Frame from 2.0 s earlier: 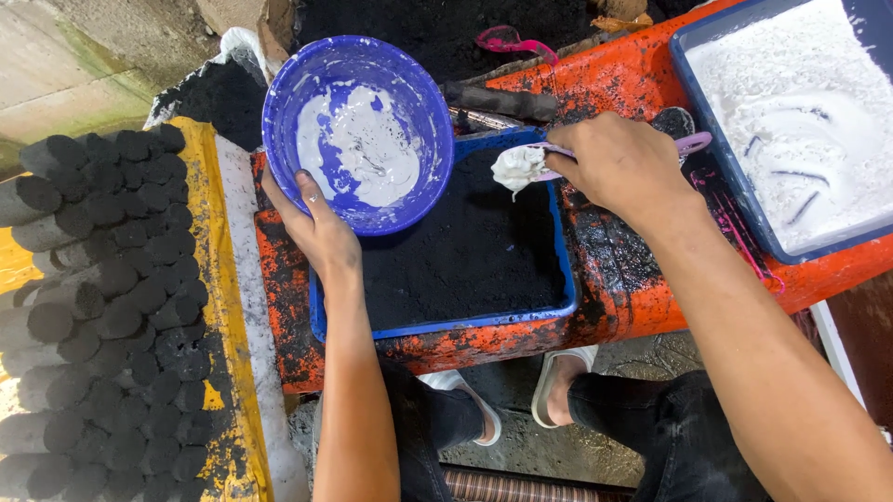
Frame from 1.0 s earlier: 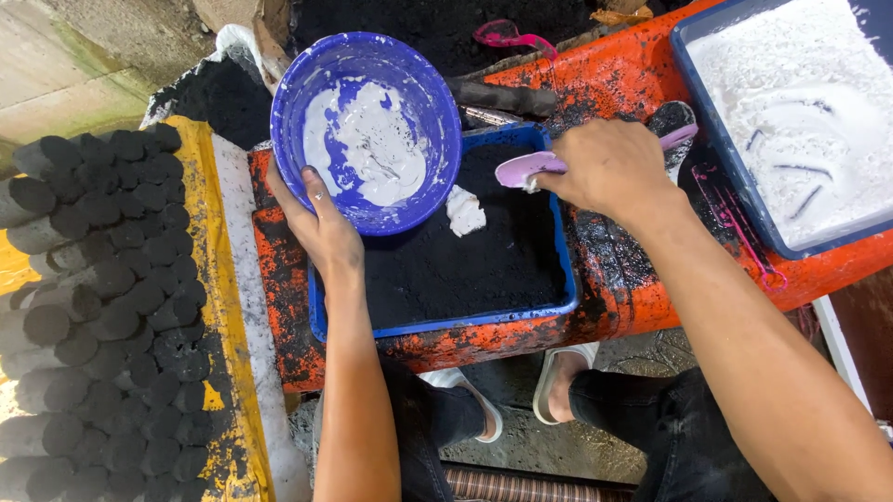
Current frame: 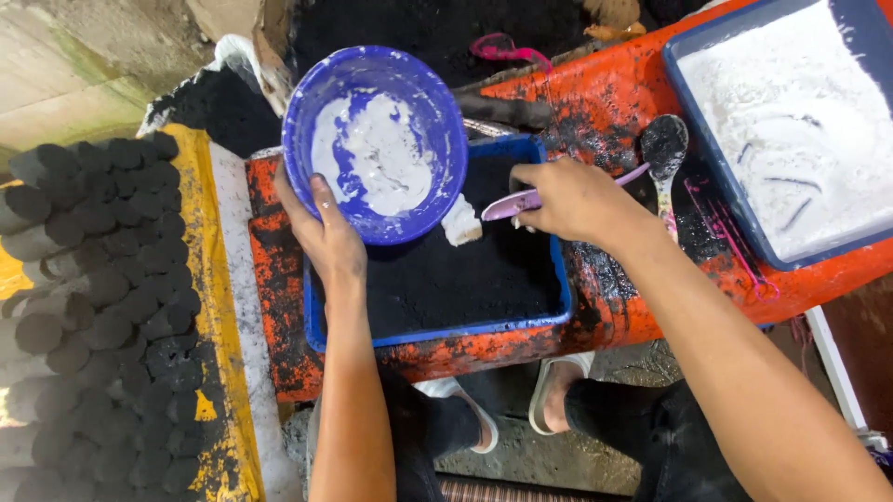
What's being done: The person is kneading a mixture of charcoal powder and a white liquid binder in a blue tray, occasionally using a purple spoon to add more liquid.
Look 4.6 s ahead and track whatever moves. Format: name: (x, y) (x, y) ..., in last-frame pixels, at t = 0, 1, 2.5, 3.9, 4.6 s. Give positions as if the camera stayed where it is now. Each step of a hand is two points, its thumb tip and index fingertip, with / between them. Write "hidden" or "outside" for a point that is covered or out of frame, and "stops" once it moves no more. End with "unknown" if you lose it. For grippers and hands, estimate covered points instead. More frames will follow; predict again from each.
round purple-blue plastic bowl: (374, 145) (464, 181) (451, 177) (458, 189) (454, 166)
lilac plastic slotted spoon: (561, 192) (553, 149) (549, 174) (518, 218) (465, 211)
left hand: (312, 180)/(290, 153) (400, 199)/(396, 164) (388, 196)/(382, 160) (400, 202)/(375, 173) (390, 204)/(373, 179)
right hand: (525, 224)/(511, 178) (522, 145)/(498, 133) (511, 178)/(507, 189) (482, 229)/(472, 207) (441, 221)/(432, 221)

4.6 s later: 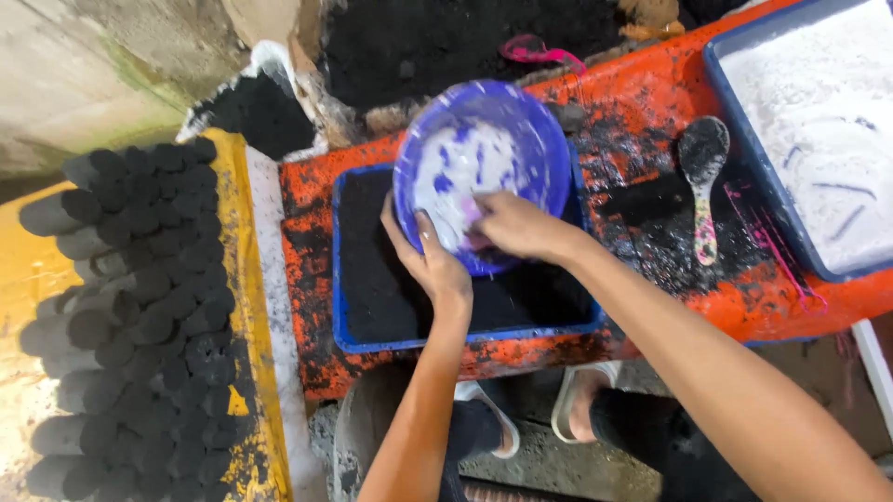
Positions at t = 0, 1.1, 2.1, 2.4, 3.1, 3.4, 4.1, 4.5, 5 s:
round purple-blue plastic bowl: (481, 176) (328, 147) (350, 143) (352, 144) (354, 145) stops
lilac plastic slotted spoon: (491, 219) (616, 192) (598, 196) (585, 219) (570, 215) (569, 213) (585, 205) (572, 218) (570, 218)
left hand: (418, 214)/(400, 190) (297, 215)/(265, 216) (315, 203)/(275, 200) (314, 197)/(272, 193) (318, 193)/(273, 187) (321, 196)/(277, 190) (328, 194)/(283, 189) stops
right hand: (467, 230)/(457, 229) (570, 208)/(553, 195) (530, 230)/(552, 203) (552, 238)/(541, 211) (543, 237)/(519, 198) (532, 219)/(512, 201) (524, 237)/(533, 204) (537, 241)/(518, 193) (535, 246)/(517, 198)

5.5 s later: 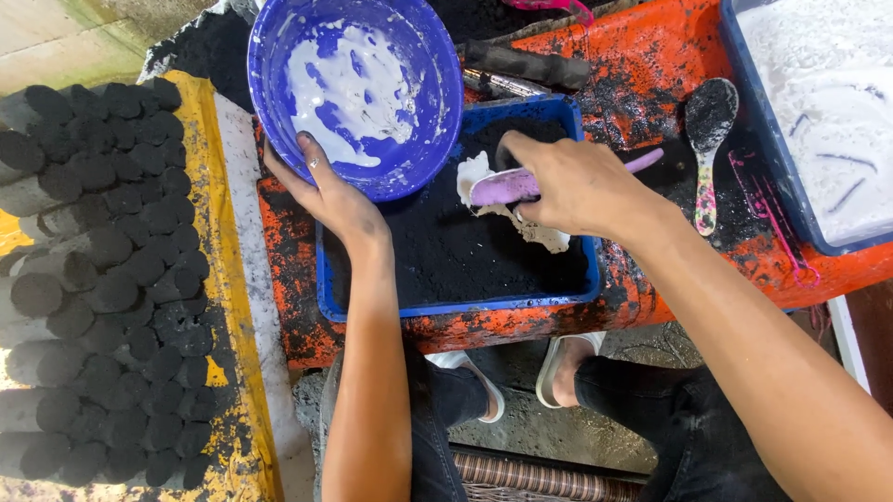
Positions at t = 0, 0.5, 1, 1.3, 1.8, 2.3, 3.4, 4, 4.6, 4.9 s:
round purple-blue plastic bowl: (356, 92) (360, 91) (425, 99) (479, 118) (516, 92) (684, 117) (678, 130) stops
lilac plastic slotted spoon: (561, 179) (549, 178) (547, 145) (551, 138) (601, 96) (748, 132) (736, 144) stops
left hand: (310, 137)/(264, 127) (310, 138)/(266, 128) (354, 130)/(324, 129) (404, 134)/(383, 126) (421, 140)/(410, 123) (505, 194)/(489, 155) (540, 254)/(496, 188) (493, 191)/(483, 173) (495, 231)/(478, 189) (495, 206)/(486, 158)
right hand: (529, 213)/(502, 146) (523, 214)/(498, 152) (531, 163)/(517, 125) (571, 101)/(584, 50) (608, 111)/(591, 99) (766, 137)/(743, 135) (526, 260)/(519, 192) (516, 203)/(523, 197) (540, 220)/(541, 211) (507, 254)/(512, 172)

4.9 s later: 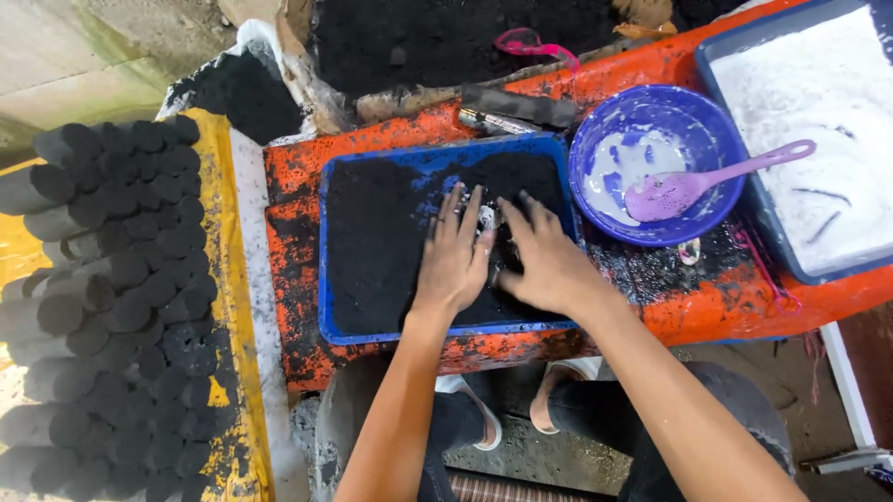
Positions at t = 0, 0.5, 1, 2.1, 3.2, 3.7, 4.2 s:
left hand: (487, 233)/(479, 189) (485, 204)/(477, 215) (465, 179)/(461, 192) (483, 217)/(472, 236) (482, 241)/(474, 223) (489, 220)/(477, 216) (476, 199)/(476, 196)
right hand: (498, 279)/(503, 201) (504, 234)/(499, 210) (485, 250)/(491, 222) (530, 236)/(533, 240) (526, 243)/(527, 249) (499, 286)/(503, 229) (487, 236)/(485, 210)

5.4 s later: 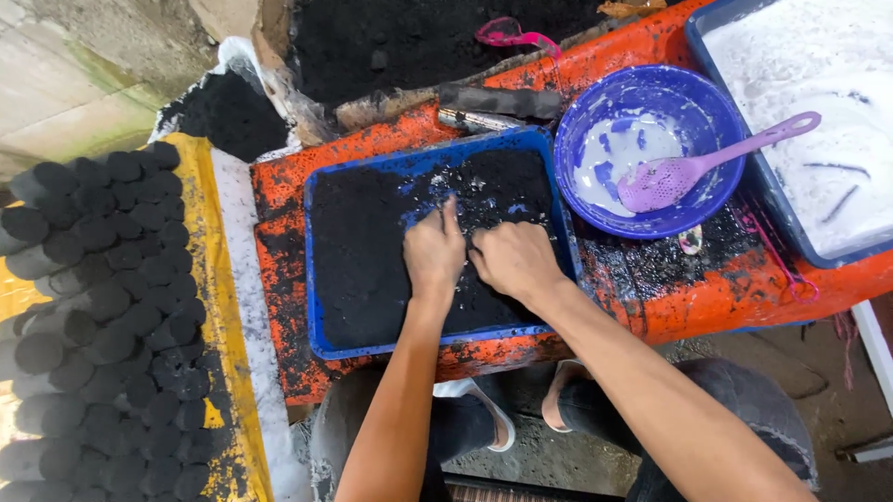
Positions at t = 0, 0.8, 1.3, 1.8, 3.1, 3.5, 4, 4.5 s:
left hand: (452, 203)/(451, 230) (471, 225)/(459, 271) (476, 254)/(459, 250) (468, 242)/(456, 231) (496, 263)/(492, 233) (493, 225)/(479, 242) (488, 225)/(477, 217) (490, 223)/(468, 207)
right hand: (479, 249)/(492, 259) (494, 227)/(515, 250) (543, 272)/(547, 230) (503, 248)/(507, 246) (507, 235)/(511, 235) (510, 227)/(519, 201) (511, 224)/(515, 223) (501, 218)/(506, 220)

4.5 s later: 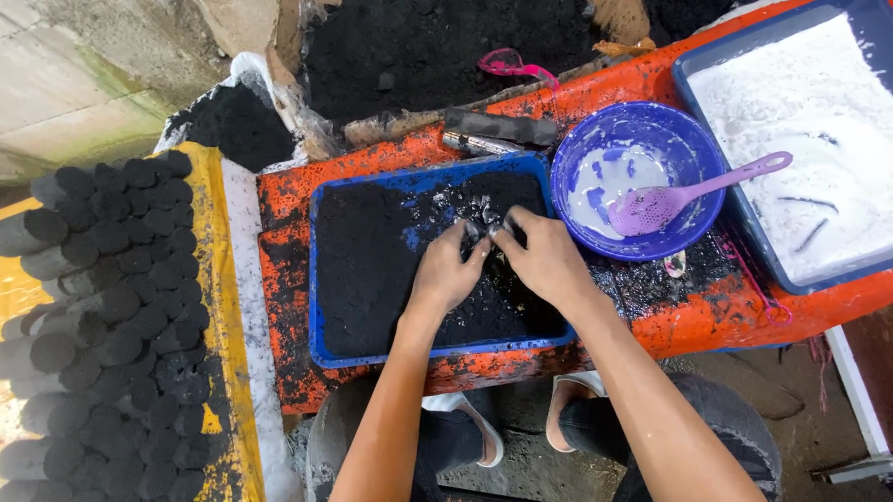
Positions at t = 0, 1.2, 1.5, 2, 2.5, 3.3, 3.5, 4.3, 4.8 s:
left hand: (489, 241)/(468, 224) (506, 270)/(498, 229) (496, 262)/(494, 250) (490, 236)/(479, 271) (483, 236)/(470, 264) (471, 224)/(454, 276) (484, 251)/(474, 234) (561, 316)/(518, 244) (514, 254)/(506, 251)
right hand: (500, 237)/(504, 238) (515, 231)/(523, 243) (501, 235)/(521, 256) (507, 228)/(513, 223) (507, 230)/(520, 258) (502, 237)/(509, 232) (508, 234)/(512, 223) (508, 230)/(512, 207) (522, 219)/(520, 205)

